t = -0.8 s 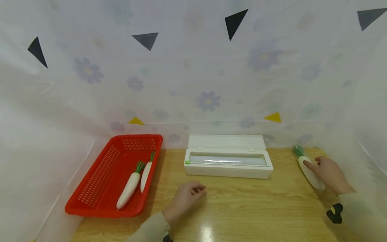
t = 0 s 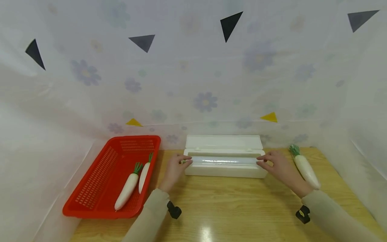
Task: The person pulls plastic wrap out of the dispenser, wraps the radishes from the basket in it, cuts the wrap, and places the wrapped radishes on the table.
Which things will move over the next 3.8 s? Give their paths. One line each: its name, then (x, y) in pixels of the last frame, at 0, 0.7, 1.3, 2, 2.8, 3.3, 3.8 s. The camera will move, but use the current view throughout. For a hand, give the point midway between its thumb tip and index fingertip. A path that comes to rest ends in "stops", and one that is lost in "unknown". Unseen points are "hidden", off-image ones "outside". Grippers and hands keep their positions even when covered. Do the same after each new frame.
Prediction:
clear plastic wrap sheet: (224, 161) (223, 161) (224, 160) (223, 159) (223, 156) (222, 153) (223, 151)
left hand: (193, 160) (193, 163) (197, 162) (196, 159) (194, 153) (191, 148) (190, 146)
right hand: (259, 163) (258, 164) (256, 159) (255, 158) (256, 154) (259, 148) (262, 145)

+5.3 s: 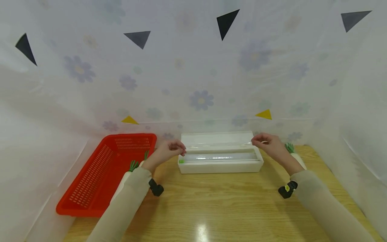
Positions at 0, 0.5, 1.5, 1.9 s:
clear plastic wrap sheet: (218, 149) (218, 148) (218, 144) (218, 138)
left hand: (186, 150) (185, 147) (182, 136) (182, 130)
right hand: (254, 142) (253, 142) (256, 132) (258, 125)

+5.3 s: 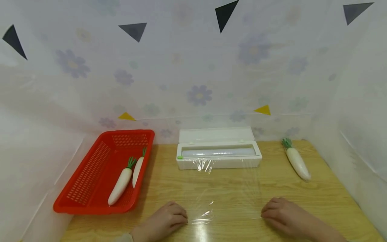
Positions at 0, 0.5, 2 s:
left hand: (188, 225) (190, 219) (182, 207)
right hand: (265, 221) (263, 217) (264, 213)

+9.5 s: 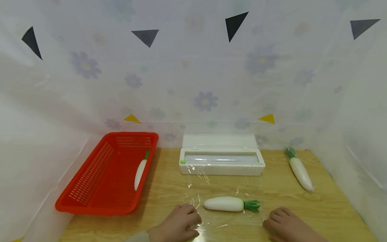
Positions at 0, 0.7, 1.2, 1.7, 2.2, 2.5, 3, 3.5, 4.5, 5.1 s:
clear plastic wrap sheet: (224, 196) (225, 196) (226, 194) (226, 189) (225, 188) (225, 187) (225, 188) (225, 187) (225, 185) (225, 184)
left hand: (201, 228) (201, 228) (199, 221) (199, 202) (195, 198) (191, 198) (212, 208) (221, 205) (220, 199) (221, 197)
right hand: (265, 232) (263, 224) (267, 216) (266, 207) (264, 202) (264, 203) (247, 215) (241, 207) (238, 200) (239, 199)

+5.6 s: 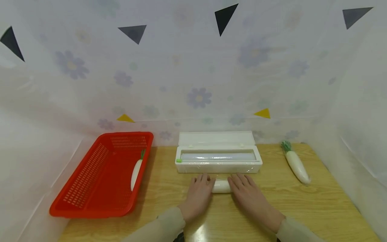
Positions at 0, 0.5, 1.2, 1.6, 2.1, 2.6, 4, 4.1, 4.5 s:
white radish with green top: (223, 186) (221, 181) (222, 177) (222, 177) (222, 178) (221, 178) (230, 176) stops
clear plastic wrap sheet: (221, 177) (220, 175) (222, 172) (221, 172) (222, 172) (219, 172) (229, 170) stops
small green slide cutter: (178, 161) (178, 161) (178, 161) (178, 161) (178, 161) hidden (181, 159) (182, 159) (187, 159)
left hand: (214, 186) (215, 183) (216, 177) (213, 178) (212, 177) (195, 167) (185, 158) stops
right hand: (234, 186) (234, 177) (235, 175) (236, 178) (234, 177) (231, 172) (185, 160) (186, 159) (188, 159)

